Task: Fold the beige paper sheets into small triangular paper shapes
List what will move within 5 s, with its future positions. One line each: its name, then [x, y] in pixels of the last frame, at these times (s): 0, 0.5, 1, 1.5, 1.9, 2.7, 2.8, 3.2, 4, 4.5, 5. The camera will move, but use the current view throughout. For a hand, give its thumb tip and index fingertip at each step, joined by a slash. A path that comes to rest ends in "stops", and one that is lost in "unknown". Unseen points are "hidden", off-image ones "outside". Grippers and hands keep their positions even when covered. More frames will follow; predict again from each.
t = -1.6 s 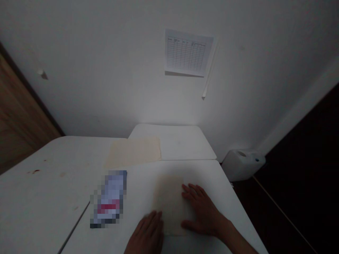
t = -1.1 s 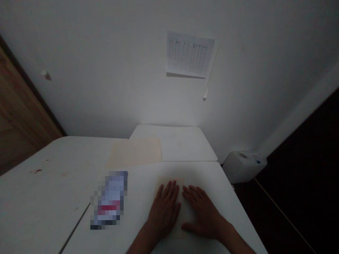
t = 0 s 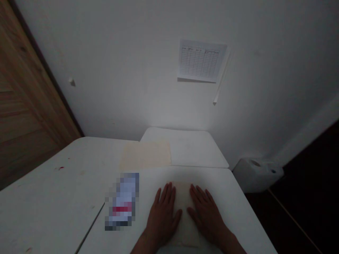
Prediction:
beige paper sheet: [184, 212] [184, 212] [181, 211] [182, 213] [180, 207] [183, 197] [184, 198] [184, 197] [185, 213] [183, 189] [182, 192]
left hand: [179, 210]/[177, 189] [180, 209]/[176, 188] [171, 193]/[172, 184] [169, 192]/[171, 179] [170, 186]/[167, 177] [172, 189]/[172, 189] [172, 189]/[172, 189] [170, 187]/[169, 186] [171, 192]/[172, 182] [167, 183]/[165, 184] [167, 184]/[166, 186]
right hand: [190, 210]/[189, 190] [190, 203]/[189, 188] [191, 204]/[190, 185] [191, 203]/[191, 182] [191, 192]/[191, 182] [195, 190]/[195, 192] [195, 190]/[195, 192] [195, 191]/[195, 192] [193, 197]/[192, 197] [207, 181]/[197, 180] [197, 187]/[198, 181]

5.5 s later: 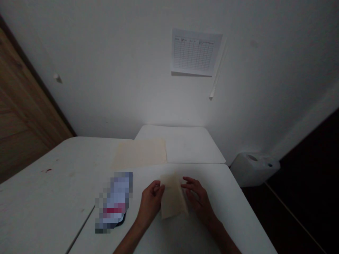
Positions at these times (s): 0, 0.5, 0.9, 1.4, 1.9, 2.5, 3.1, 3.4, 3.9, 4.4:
beige paper sheet: [174, 197] [177, 201] [179, 205] [183, 211] [184, 211] [184, 212] [185, 219] [184, 222] [182, 220] [181, 220]
left hand: [167, 185]/[166, 188] [170, 188]/[169, 192] [175, 191]/[171, 200] [173, 191]/[172, 190] [173, 191]/[171, 189] [173, 191]/[172, 189] [175, 193]/[174, 195] [175, 195]/[174, 197] [172, 193]/[172, 196] [172, 193]/[171, 196]
right hand: [188, 190]/[182, 187] [180, 199]/[187, 176] [183, 192]/[188, 175] [184, 190]/[187, 179] [185, 190]/[188, 179] [185, 191]/[187, 180] [185, 190]/[185, 182] [184, 192]/[186, 184] [188, 189]/[187, 187] [187, 190]/[186, 192]

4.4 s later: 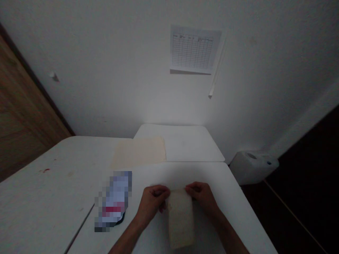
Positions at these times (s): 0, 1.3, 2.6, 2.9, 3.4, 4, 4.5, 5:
beige paper sheet: [181, 218] [178, 216] [176, 210] [176, 209] [176, 210] [176, 213] [175, 213] [178, 209]
left hand: [171, 192]/[170, 194] [169, 190]/[168, 191] [164, 191]/[166, 193] [163, 191]/[166, 193] [164, 191]/[166, 193] [164, 190]/[166, 193] [164, 190]/[167, 187] [176, 212]/[185, 201]
right hand: [186, 188]/[186, 190] [186, 190]/[186, 195] [186, 194]/[185, 189] [186, 194]/[182, 189] [189, 204]/[183, 189] [191, 224]/[183, 190] [191, 234]/[183, 192] [189, 232]/[184, 189]

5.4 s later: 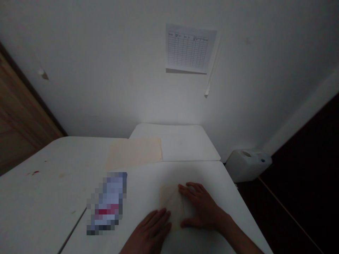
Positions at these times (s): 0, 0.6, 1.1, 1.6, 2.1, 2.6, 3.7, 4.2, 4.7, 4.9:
beige paper sheet: [172, 205] [172, 205] [172, 205] [172, 205] [172, 205] [172, 205] [172, 205] [172, 205] [172, 205] [167, 212]
left hand: [161, 239]/[174, 225] [158, 234]/[168, 221] [174, 205]/[178, 188] [168, 210]/[172, 189] [170, 213]/[172, 191] [170, 215]/[175, 194] [170, 204]/[175, 189] [170, 209]/[170, 189] [164, 190]/[168, 186] [163, 191]/[167, 188]
right hand: [184, 232]/[179, 190] [185, 231]/[180, 190] [185, 230]/[180, 188] [184, 224]/[179, 191] [183, 218]/[178, 193] [185, 235]/[179, 192] [185, 234]/[179, 192] [185, 234]/[180, 192] [186, 232]/[181, 191] [185, 224]/[181, 190]

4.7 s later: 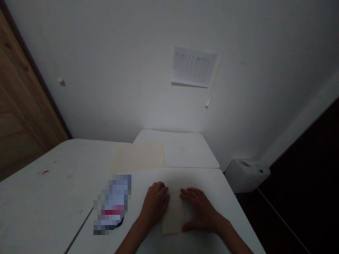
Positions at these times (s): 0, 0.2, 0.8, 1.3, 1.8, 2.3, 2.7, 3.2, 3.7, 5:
beige paper sheet: [173, 212] [172, 213] [173, 216] [171, 216] [167, 220] [166, 217] [172, 219] [173, 222] [178, 188] [173, 199]
left hand: [166, 195]/[169, 191] [165, 196]/[169, 193] [167, 195]/[170, 198] [166, 191]/[168, 190] [167, 192]/[169, 197] [166, 191]/[166, 195] [166, 190]/[166, 193] [168, 193]/[169, 195] [159, 189]/[159, 179] [161, 210]/[169, 209]
right hand: [186, 237]/[182, 196] [186, 229]/[182, 196] [180, 189]/[178, 189] [181, 194]/[180, 194] [179, 198]/[179, 197] [183, 195]/[183, 195] [190, 187]/[185, 194] [180, 205]/[180, 200] [190, 186]/[190, 188] [183, 203]/[177, 196]

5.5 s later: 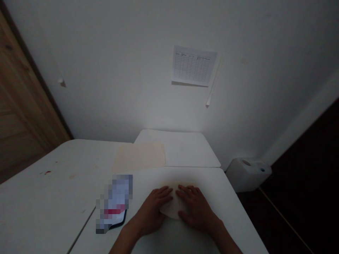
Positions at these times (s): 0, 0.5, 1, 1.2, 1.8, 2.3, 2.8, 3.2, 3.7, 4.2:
beige paper sheet: [174, 202] [177, 201] [177, 200] [177, 201] [177, 202] [177, 201] [179, 199] stops
left hand: [159, 214]/[174, 199] [160, 215]/[174, 196] [158, 212]/[167, 205] [155, 215]/[165, 210] [155, 215]/[163, 212] [165, 201]/[167, 201] [170, 194]/[170, 196] stops
right hand: [183, 214]/[177, 193] [186, 207]/[182, 188] [188, 204]/[183, 205] [189, 214]/[183, 205] [189, 219]/[183, 205] [188, 220]/[181, 203] [187, 222]/[181, 201] [187, 222]/[180, 203] [187, 223]/[179, 207] [187, 222]/[179, 206]

